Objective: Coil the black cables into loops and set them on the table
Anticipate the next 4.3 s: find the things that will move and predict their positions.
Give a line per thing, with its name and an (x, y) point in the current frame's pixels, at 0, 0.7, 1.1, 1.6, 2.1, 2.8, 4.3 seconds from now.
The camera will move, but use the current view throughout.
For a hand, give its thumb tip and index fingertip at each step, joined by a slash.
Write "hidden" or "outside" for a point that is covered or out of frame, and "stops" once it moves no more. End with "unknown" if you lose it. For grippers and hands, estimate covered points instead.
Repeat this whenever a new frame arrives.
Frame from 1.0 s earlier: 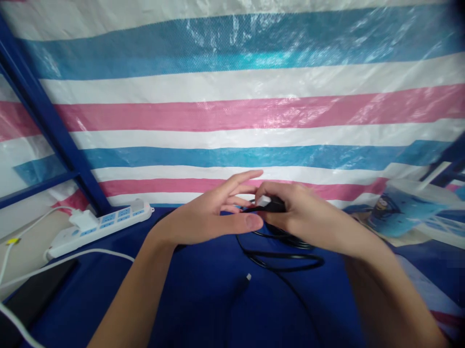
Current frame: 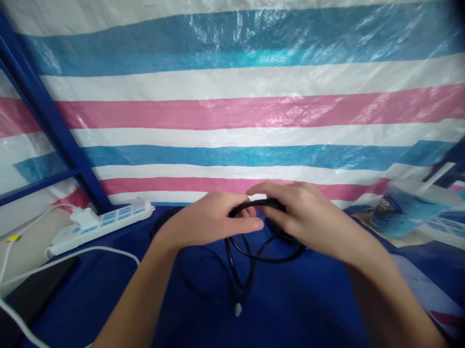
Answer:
black HDMI cable: (262, 237) (250, 231) (250, 192) (243, 185) (254, 206) (255, 245) (249, 187)
left hand: (260, 214)/(254, 221) (265, 199)/(245, 205) (212, 150)/(201, 183) (224, 160)/(216, 184) (232, 158)/(218, 187) (272, 189)/(267, 197) (242, 175)/(227, 190)
right hand: (264, 203)/(247, 198) (260, 191)/(245, 192) (283, 164)/(257, 155) (256, 173)/(249, 164) (257, 184)/(255, 184) (249, 206)/(247, 161) (254, 175)/(259, 183)

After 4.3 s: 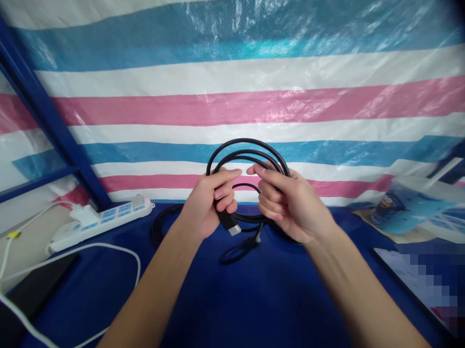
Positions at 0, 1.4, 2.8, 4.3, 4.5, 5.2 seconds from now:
black HDMI cable: (247, 184) (229, 179) (265, 219) (266, 247) (266, 251) (274, 253)
left hand: (239, 171)/(224, 186) (207, 162)/(193, 182) (269, 206)/(274, 193) (282, 213)/(278, 213) (274, 223)/(276, 206) (278, 199)/(281, 201)
right hand: (252, 171)/(257, 179) (273, 157)/(234, 155) (263, 193)/(275, 195) (253, 235)/(248, 238) (254, 239)/(250, 244) (253, 212)/(272, 201)

